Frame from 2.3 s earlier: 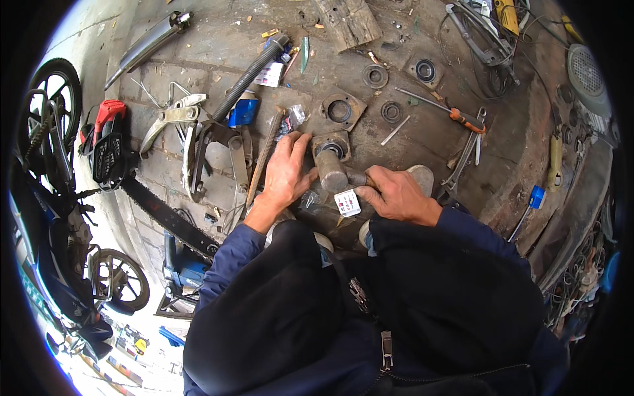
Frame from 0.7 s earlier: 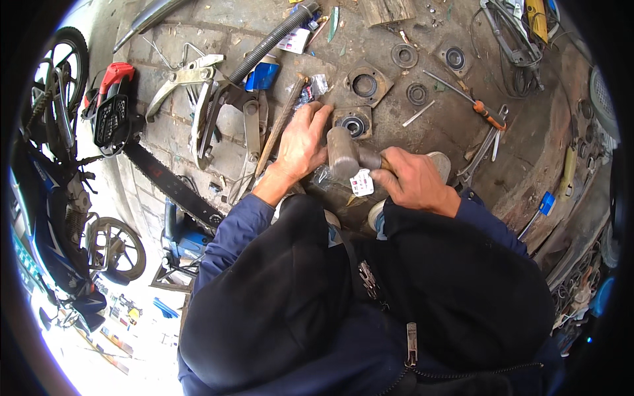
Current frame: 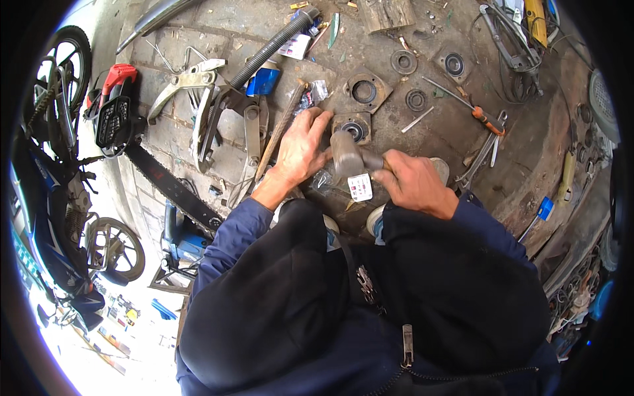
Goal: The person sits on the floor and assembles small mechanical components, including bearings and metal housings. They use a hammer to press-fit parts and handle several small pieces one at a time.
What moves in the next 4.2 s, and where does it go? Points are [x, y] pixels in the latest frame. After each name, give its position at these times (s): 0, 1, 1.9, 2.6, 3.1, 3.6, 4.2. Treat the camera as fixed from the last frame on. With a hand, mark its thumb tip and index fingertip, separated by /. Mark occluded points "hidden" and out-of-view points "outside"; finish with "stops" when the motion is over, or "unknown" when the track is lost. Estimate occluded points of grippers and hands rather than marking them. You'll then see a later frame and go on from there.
short-handled steel hammer: [353, 156] [356, 156] [360, 144] [411, 149] [455, 154] [460, 155] [460, 155]
right hand: [377, 171]/[392, 164] [377, 166]/[392, 161] [381, 166]/[398, 162] [418, 168]/[431, 171] [453, 182]/[466, 181] [464, 129]/[475, 123] [448, 81]/[466, 58]

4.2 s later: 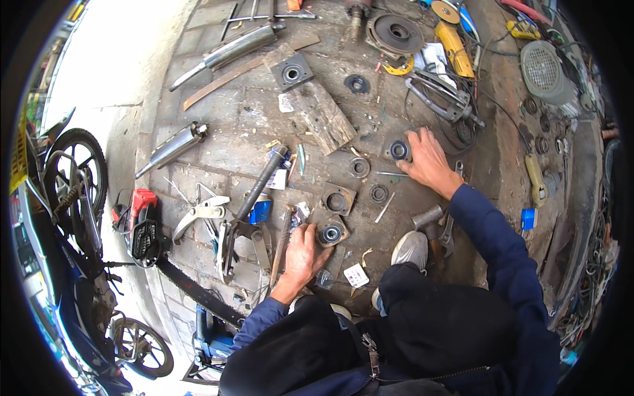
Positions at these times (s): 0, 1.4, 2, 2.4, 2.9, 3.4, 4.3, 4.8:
empty square bearing housing: [338, 200] [338, 200] [337, 191] [326, 178] stops
dark open ball bearing: hidden hidden hidden [299, 274] [300, 274] [301, 273] [307, 263] [306, 265]
left hand: [329, 249]/[313, 223] [324, 239]/[313, 208] [298, 270]/[288, 254] [301, 281]/[289, 264] [306, 281]/[292, 262] [306, 280]/[291, 262] [315, 273]/[293, 251] [315, 268]/[293, 249]
right hand: [402, 163]/[410, 135] [395, 168]/[396, 137] [351, 202]/[340, 173] [342, 190]/[328, 159] [364, 198]/[362, 166] [368, 201]/[366, 172] [366, 210]/[365, 182] [365, 213]/[363, 186]

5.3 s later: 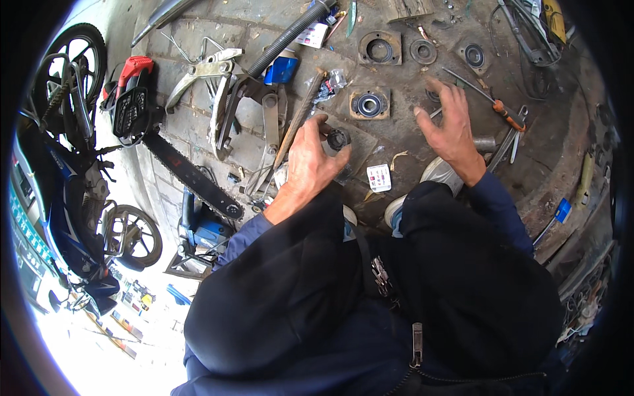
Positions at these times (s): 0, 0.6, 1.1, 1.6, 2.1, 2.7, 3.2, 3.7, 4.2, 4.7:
dark open ball bearing: [338, 139] [340, 132] [333, 118] [309, 125] [330, 135] [341, 143] [325, 104] [329, 65] [346, 75] [338, 62]
left hand: [346, 149]/[322, 117] [349, 143]/[322, 111] [341, 129]/[317, 97] [283, 126]/[322, 111] [304, 129]/[346, 124] [320, 135]/[356, 135] [334, 116]/[316, 92] [341, 76]/[324, 49] [344, 56]/[332, 66] [330, 86]/[328, 75]
right hand: [421, 111]/[428, 80] [416, 114]/[424, 81] [418, 114]/[425, 81] [418, 113]/[426, 81] [414, 117]/[421, 83] [394, 141]/[396, 102] [403, 142]/[408, 103] [434, 122]/[445, 89] outside outside

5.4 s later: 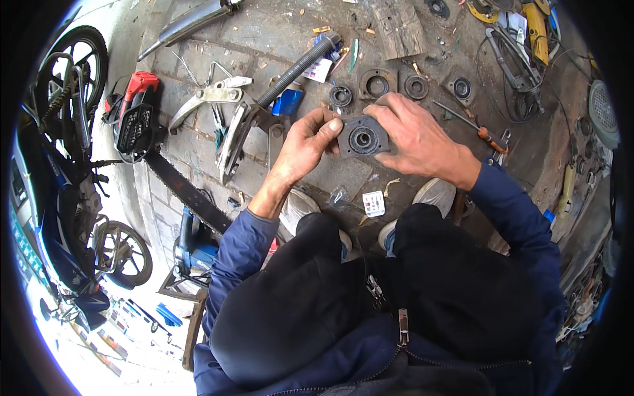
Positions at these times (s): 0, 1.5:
short-handled steel hammer: [461, 198] [465, 165]
dark grey square bearing housing: [364, 138] [335, 179]
left hand: [339, 121]/[341, 123] [320, 183]/[313, 169]
right hand: [382, 150]/[369, 109] [454, 180]/[458, 174]

